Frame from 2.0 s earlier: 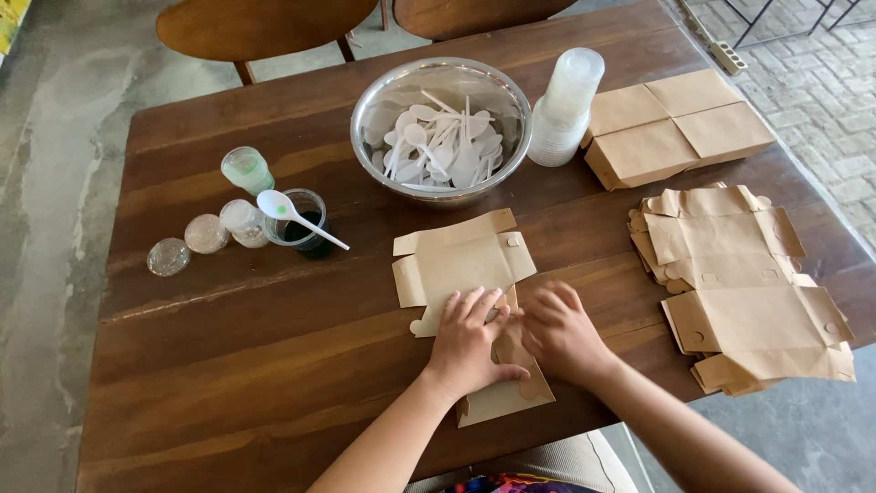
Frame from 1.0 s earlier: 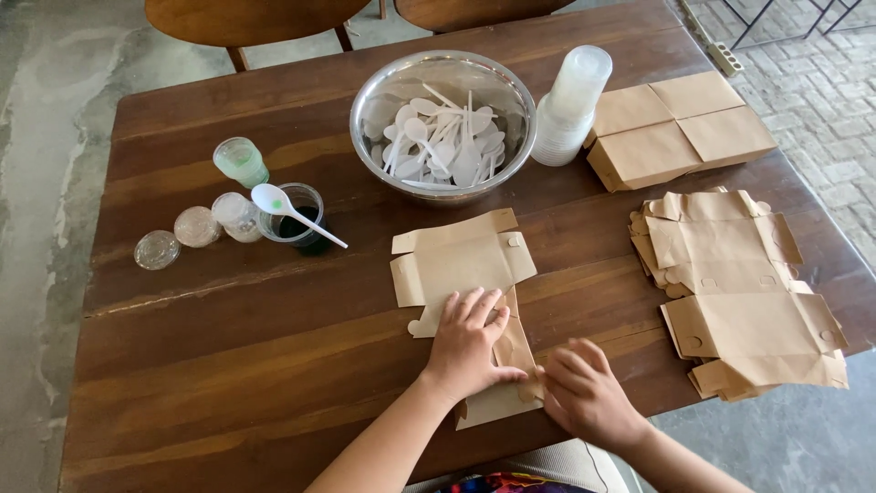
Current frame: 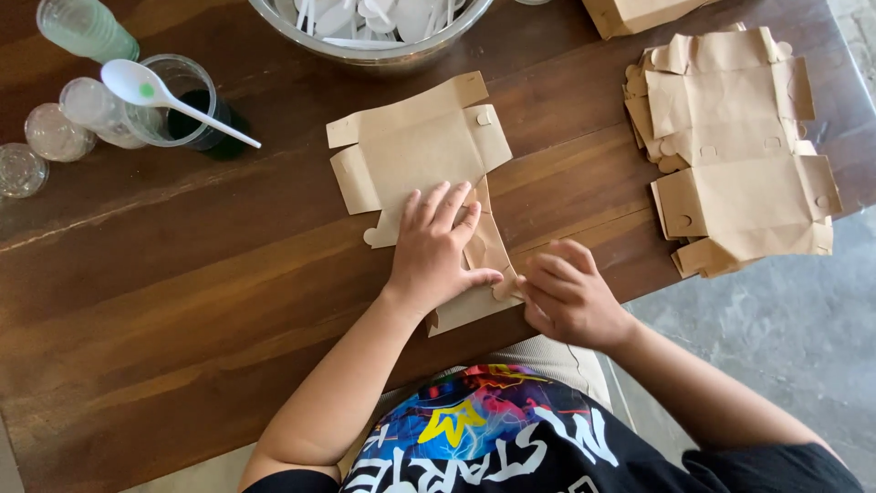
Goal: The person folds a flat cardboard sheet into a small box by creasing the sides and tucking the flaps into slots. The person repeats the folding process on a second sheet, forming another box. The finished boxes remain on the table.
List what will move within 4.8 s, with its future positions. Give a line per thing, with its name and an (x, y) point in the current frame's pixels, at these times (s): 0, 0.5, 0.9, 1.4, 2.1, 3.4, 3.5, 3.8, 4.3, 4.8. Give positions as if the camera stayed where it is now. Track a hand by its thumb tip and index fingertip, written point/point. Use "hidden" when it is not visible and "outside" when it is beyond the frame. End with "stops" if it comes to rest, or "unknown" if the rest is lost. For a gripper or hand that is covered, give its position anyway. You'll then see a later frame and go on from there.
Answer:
left hand: (499, 280)/(477, 208) (457, 228)/(451, 186) (366, 276)/(342, 238) (369, 262)/(362, 212) (390, 243)/(391, 227) (436, 322)/(427, 310) (439, 329)/(429, 315) (418, 269)/(408, 255) (413, 277)/(410, 266) (420, 286)/(413, 272)
right hand: (523, 293)/(524, 289) (479, 191)/(487, 189) (443, 253)/(437, 194) (433, 267)/(413, 230) (433, 266)/(413, 226) (433, 316)/(406, 230) stops

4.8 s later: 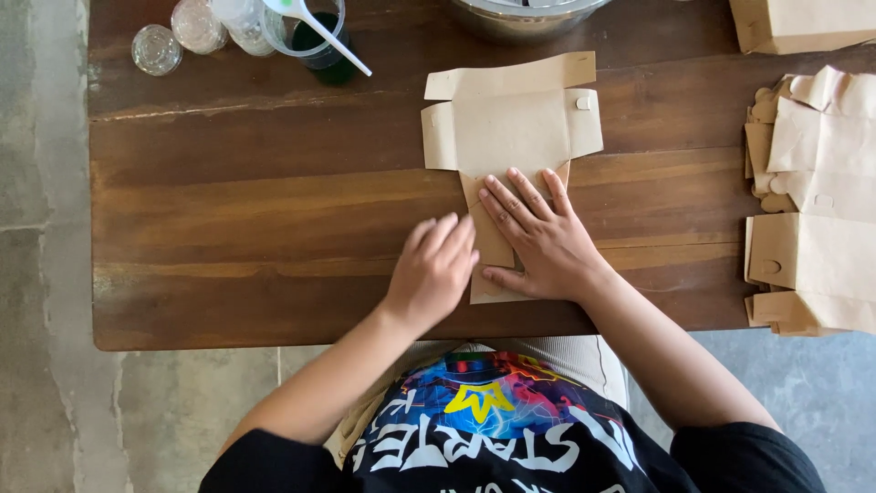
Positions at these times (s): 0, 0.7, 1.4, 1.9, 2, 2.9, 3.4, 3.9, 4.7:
left hand: (476, 252)/(473, 237) (480, 315)/(477, 300) (476, 235)/(471, 226) (477, 252)/(472, 246) (473, 212)/(468, 209) (476, 237)/(470, 237) (478, 276)/(474, 269) (473, 210)/(466, 210) (486, 294)/(477, 284)

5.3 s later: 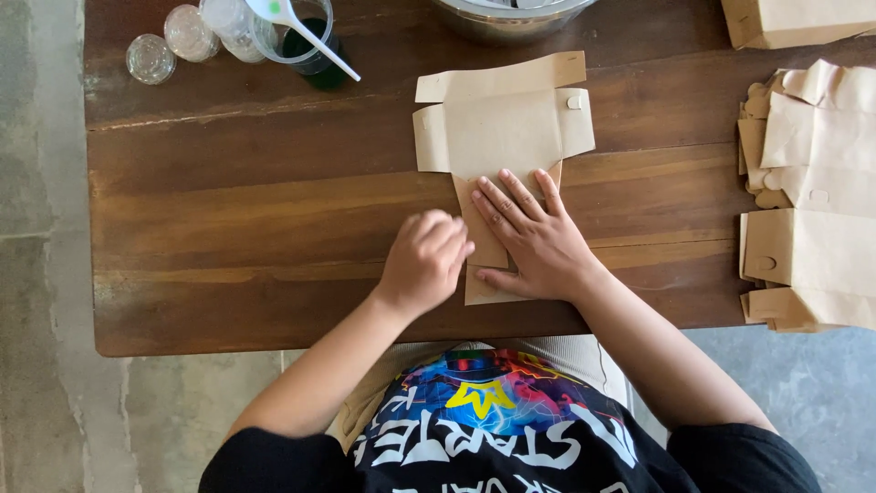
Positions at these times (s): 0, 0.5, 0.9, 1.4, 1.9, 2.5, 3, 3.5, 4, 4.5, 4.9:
left hand: (470, 244)/(465, 235) (473, 247)/(469, 237) (476, 230)/(467, 225) (476, 310)/(468, 298) (468, 209)/(461, 202) (477, 240)/(469, 235) (480, 279)/(472, 274) (475, 226)/(468, 222) (483, 293)/(472, 290) (476, 243)/(468, 240) (483, 260)/(472, 258)

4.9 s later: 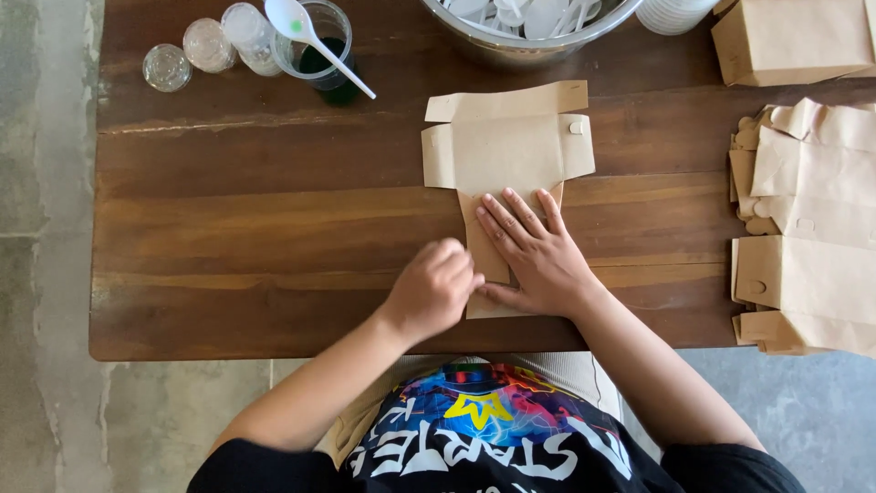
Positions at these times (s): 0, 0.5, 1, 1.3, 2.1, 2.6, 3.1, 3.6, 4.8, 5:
brown cardboard box blank: (509, 190) (512, 191) (511, 191) (511, 189) (513, 189) (512, 190) (515, 201) (573, 215) (593, 198) (592, 197)
left hand: (482, 277)/(471, 274) (471, 239)/(466, 231) (480, 294)/(472, 287) (477, 271)/(474, 262) (475, 332)/(466, 319) (477, 219)/(468, 221) (491, 316)/(477, 259) (467, 218)/(480, 196) (504, 198)/(494, 201) (498, 187)/(490, 194)
right hand: (477, 293)/(477, 209) (478, 296)/(477, 211) (478, 296)/(478, 210) (481, 295)/(479, 210) (479, 295)/(479, 209) (481, 294)/(482, 211) (493, 279)/(508, 196) (548, 285)/(539, 232) (529, 190)/(525, 196) (532, 183)/(525, 192)

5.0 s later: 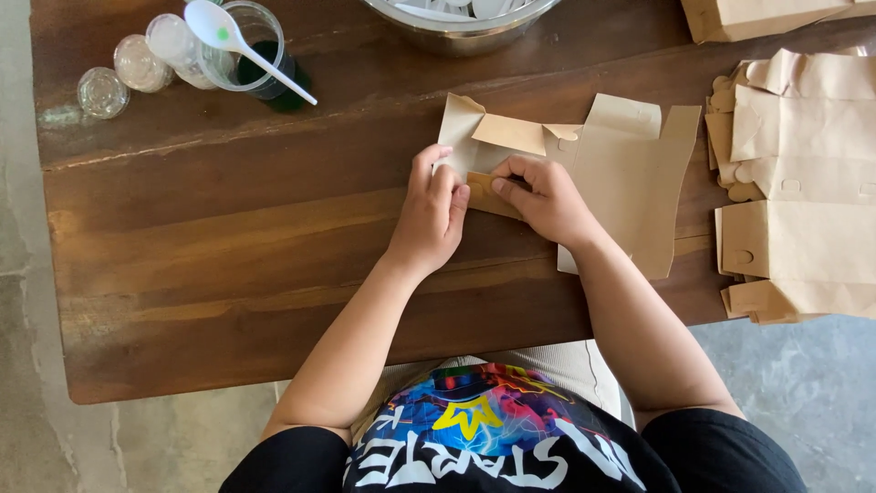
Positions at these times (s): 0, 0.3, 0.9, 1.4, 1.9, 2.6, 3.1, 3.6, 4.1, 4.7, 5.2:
left hand: (462, 184)/(455, 192) (464, 185)/(457, 192) (471, 191)/(459, 194) (466, 195)/(449, 195) (475, 193)/(452, 177) (466, 188)/(447, 192) (466, 194)/(448, 196) (462, 187)/(450, 200) (466, 192)/(449, 187) (466, 187)/(448, 198) (473, 207)/(452, 213)
right hand: (500, 174)/(493, 185) (498, 172)/(493, 181) (492, 173)/(487, 184) (493, 175)/(489, 184) (491, 174)/(489, 184) (483, 176)/(480, 187) (484, 173)/(482, 185) (485, 192)/(482, 177) (498, 180)/(503, 183) (494, 178)/(498, 185) (477, 206)/(480, 213)

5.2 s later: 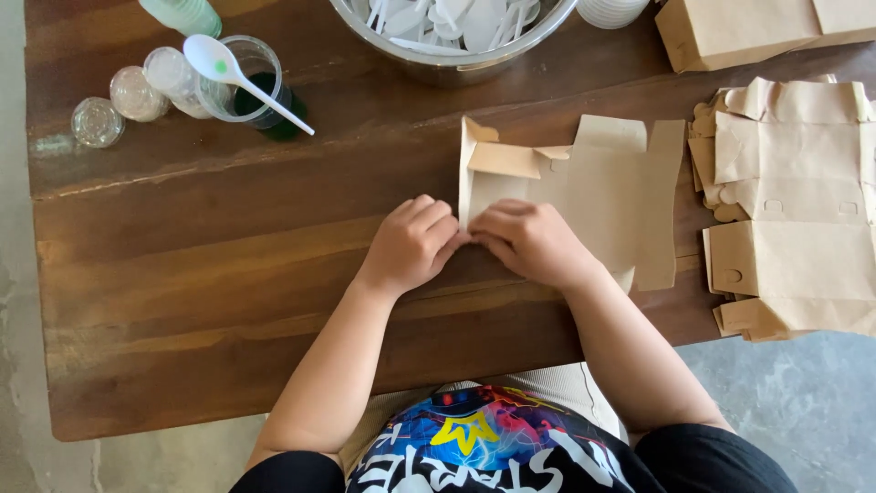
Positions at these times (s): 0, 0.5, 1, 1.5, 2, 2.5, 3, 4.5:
brown cardboard box blank: (569, 201) (526, 232) (473, 232) (452, 211) (473, 192) (470, 187) (468, 186) (481, 188)
left hand: (469, 231)/(448, 237) (433, 233)/(434, 211) (479, 294)/(503, 276) (536, 233)/(530, 218) (548, 186)/(539, 189) (559, 188)/(553, 198) (560, 187)/(555, 198) (576, 194)/(567, 200)
right hand: (473, 231)/(476, 237) (437, 307)/(451, 313) (569, 301)/(569, 304) (601, 203)/(588, 169) (605, 185)/(609, 170) (580, 194)/(586, 201) (580, 196)/(587, 202) (592, 191)/(608, 188)

